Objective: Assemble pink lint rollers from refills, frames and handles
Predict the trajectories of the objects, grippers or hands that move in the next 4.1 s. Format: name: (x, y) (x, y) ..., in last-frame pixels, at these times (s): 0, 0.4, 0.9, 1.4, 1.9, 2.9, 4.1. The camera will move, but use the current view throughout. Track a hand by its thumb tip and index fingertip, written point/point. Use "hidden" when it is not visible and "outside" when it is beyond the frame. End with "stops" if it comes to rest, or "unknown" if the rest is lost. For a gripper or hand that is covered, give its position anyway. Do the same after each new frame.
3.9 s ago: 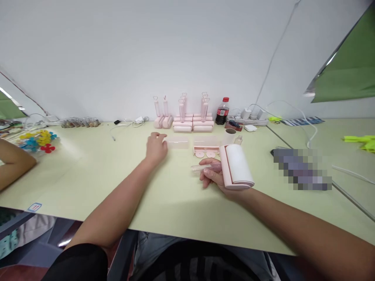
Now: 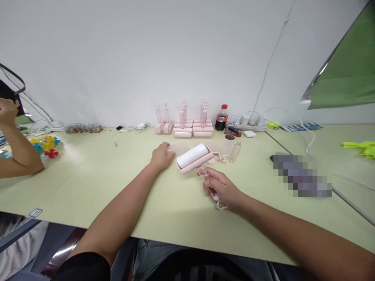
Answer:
pink lint roller with clear handle: (195, 159) (194, 158) (194, 158) (195, 158) (195, 158) (199, 156) (162, 133)
pink heart-loop handle cap: (220, 204) (221, 200) (220, 200) (220, 200) (220, 201) (221, 196) (156, 110)
translucent roller cover: (177, 148) (185, 141) (189, 143) (191, 146) (191, 147) (199, 149) (162, 137)
left hand: (175, 153)/(170, 146) (176, 143)/(174, 146) (181, 147)/(180, 148) (183, 149)/(184, 147) (184, 151)/(185, 149) (196, 173)/(198, 152) (157, 136)/(157, 130)
right hand: (205, 181)/(199, 176) (203, 179)/(198, 176) (203, 180)/(198, 176) (203, 180)/(200, 176) (203, 179)/(198, 175) (205, 171)/(199, 172) (202, 176)/(196, 177)

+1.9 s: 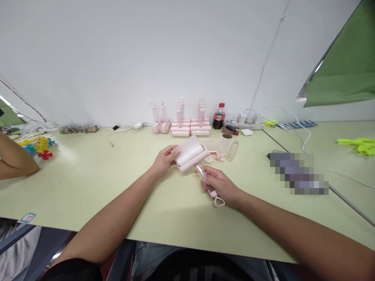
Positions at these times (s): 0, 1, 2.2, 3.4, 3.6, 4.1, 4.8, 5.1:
pink lint roller with clear handle: (192, 158) (196, 156) (159, 132) stops
pink heart-loop handle cap: (218, 200) (219, 195) (153, 110) hidden hidden hidden hidden hidden
translucent roller cover: (188, 147) (196, 149) (159, 136) hidden hidden hidden hidden hidden
white lint refill roll: (226, 144) (226, 144) (226, 144) (217, 127) (202, 141) (193, 171) (195, 168) (194, 165)
pink round end cap: (209, 159) (209, 159) (209, 159) (209, 159) (208, 160) (207, 162) (204, 165) (202, 160)
left hand: (181, 151)/(182, 149) (194, 172)/(195, 152) (154, 135)/(154, 130) (216, 129)/(211, 123) (203, 140)/(196, 127) (196, 177)/(201, 165) (201, 175)/(205, 163) (198, 171)/(200, 156)
right hand: (201, 179)/(196, 175) (202, 171)/(197, 171) (200, 176)/(194, 176) (207, 171)/(203, 164) (208, 170)/(205, 167) (206, 163)/(204, 164) (204, 170)/(203, 162) (203, 177)/(203, 160)

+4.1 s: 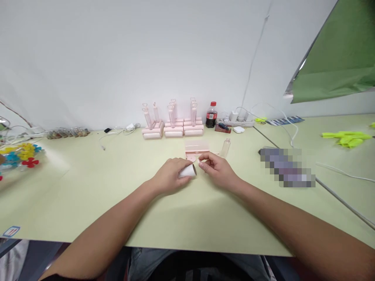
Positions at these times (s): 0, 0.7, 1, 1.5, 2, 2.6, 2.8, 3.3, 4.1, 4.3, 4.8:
white lint refill roll: (187, 171) (188, 169) (186, 165) (178, 160) (179, 156) (187, 159) (184, 155) (184, 155) (178, 153) (178, 154) (182, 174)
pink round end cap: (200, 162) (197, 165) (195, 160) (168, 152) hidden hidden hidden hidden hidden hidden hidden
pink round end cap: (191, 158) hidden hidden hidden (197, 159) (199, 158) (196, 153) (196, 152) (189, 151) (190, 154) (188, 185)
pink roller frame: (197, 154) (197, 154) (197, 154) (197, 154) (197, 154) (197, 154) (197, 154) (197, 154) (198, 155) (194, 171) (198, 189)
left hand: (190, 177)/(195, 165) (195, 175)/(198, 163) (192, 171)/(193, 155) (171, 148)/(164, 152) (167, 149)/(170, 154) (176, 152)/(175, 162) (174, 150)/(174, 160) (173, 149)/(174, 159) (167, 144)/(168, 154) (169, 145)/(171, 154) (183, 155)/(181, 159)
right hand: (199, 163)/(198, 163) (197, 170)/(196, 161) (197, 176)/(196, 160) (195, 173)/(191, 166) (199, 163)/(195, 158) (201, 161)/(200, 155) (201, 164)/(202, 153) (197, 173)/(196, 147) (207, 166)/(206, 161) (207, 164)/(206, 166) (199, 167)/(200, 169)

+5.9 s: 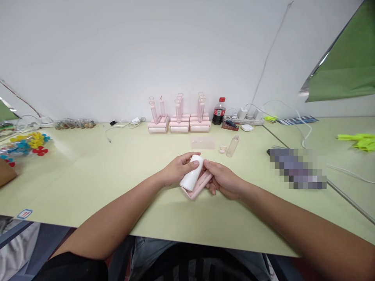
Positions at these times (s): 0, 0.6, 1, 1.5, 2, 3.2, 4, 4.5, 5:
white lint refill roll: (192, 173) (197, 170) (196, 168) (195, 166) (193, 165) (178, 161) (180, 163) (182, 163) (184, 164)
pink roller frame: (200, 185) (206, 168) (207, 166) (202, 165) (200, 164) (186, 163) (188, 165) stops
clear pink roller handle: (233, 146) (233, 146) (233, 146) (233, 146) (233, 146) (204, 167) stops
left hand: (201, 162)/(202, 156) (208, 179)/(203, 172) (205, 177)/(204, 167) (204, 176)/(199, 164) (203, 174)/(197, 163) (187, 151)/(187, 151) (190, 155)/(188, 152) (191, 156)/(189, 152) (192, 157)/(189, 153)
right hand: (201, 160)/(200, 172) (202, 170)/(208, 173) (199, 170)/(208, 171) (200, 168)/(199, 167) (200, 168)/(195, 163) (204, 173)/(198, 164) (205, 172)/(196, 166) stops

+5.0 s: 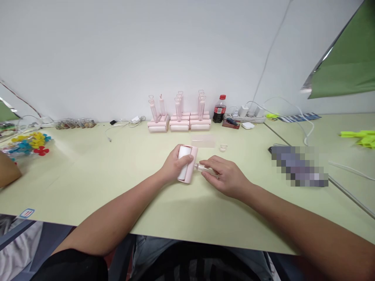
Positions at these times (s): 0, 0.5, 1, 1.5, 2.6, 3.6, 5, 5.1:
white lint refill roll: (184, 162) (187, 164) (177, 156) (175, 155) (181, 160) (177, 155) (209, 113) (224, 113)
pink roller frame: (191, 165) (193, 167) (184, 157) (183, 155) (188, 162) (185, 155) (215, 117) (227, 118)
clear pink roller handle: (204, 168) (206, 169) (202, 157) (201, 155) (205, 164) (202, 154) (226, 126) (234, 128)
pink heart-loop handle cap: (223, 148) (223, 148) (222, 149) (218, 156) (228, 167) (220, 154) (237, 136) (242, 136)
left hand: (193, 155)/(190, 152) (198, 159)/(192, 153) (186, 148)/(181, 146) (185, 146)/(181, 144) (192, 152)/(188, 149) (183, 144)/(180, 145) (178, 141)/(177, 143) (181, 145)/(179, 144)
right hand: (205, 172)/(198, 166) (203, 173)/(198, 167) (222, 152)/(217, 148) (216, 153)/(219, 153) (226, 146)/(220, 159) (220, 145)/(210, 152) (235, 135)/(234, 133) (238, 135)/(239, 133)

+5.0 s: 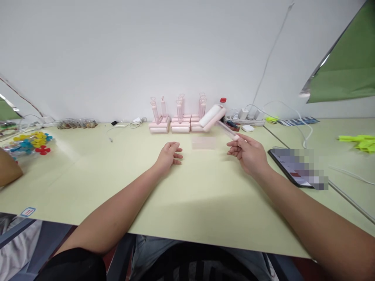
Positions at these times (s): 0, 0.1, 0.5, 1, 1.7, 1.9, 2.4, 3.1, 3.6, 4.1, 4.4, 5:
white lint refill roll: (210, 116) (224, 116) (202, 133) (203, 126) (184, 142) (184, 143) (182, 145) hidden hidden hidden hidden hidden
pink roller frame: (215, 119) (227, 121) (207, 134) (209, 129) (191, 144) (191, 143) (189, 146) (187, 150) (159, 137) (160, 132) (161, 132) (155, 131)
clear pink roller handle: (226, 129) (234, 131) (221, 139) (224, 136) (208, 147) (208, 147) (205, 149) (197, 155) (152, 127) (152, 119) stops
pink heart-loop handle cap: (237, 138) (241, 139) (237, 144) (239, 142) (224, 151) (224, 150) (222, 152) (209, 156) (149, 117) (150, 109) stops
translucent roller cover: (203, 143) (203, 143) (193, 155) (187, 156) (176, 140) (176, 141) (181, 145) (184, 154) (159, 141) (159, 137) (162, 135) (155, 136)
left hand: (179, 142)/(178, 145) (182, 147)/(179, 146) (187, 163)/(185, 142) (184, 161)/(183, 152) (178, 142)/(176, 144) (178, 142)/(176, 144) (185, 147)/(180, 148) (179, 162)/(186, 142) (157, 136)/(154, 133) (156, 130)/(153, 128) (155, 132)/(153, 126) (186, 157)/(180, 146)
right hand: (234, 137)/(234, 135) (238, 137)/(239, 136) (235, 142)/(233, 140) (240, 141)/(236, 137) (224, 149)/(219, 147) (224, 149)/(218, 147) (221, 150)/(216, 149) (217, 155)/(210, 152) (211, 160)/(206, 154) (206, 167)/(203, 158) (204, 168)/(201, 162) (209, 160)/(211, 151)

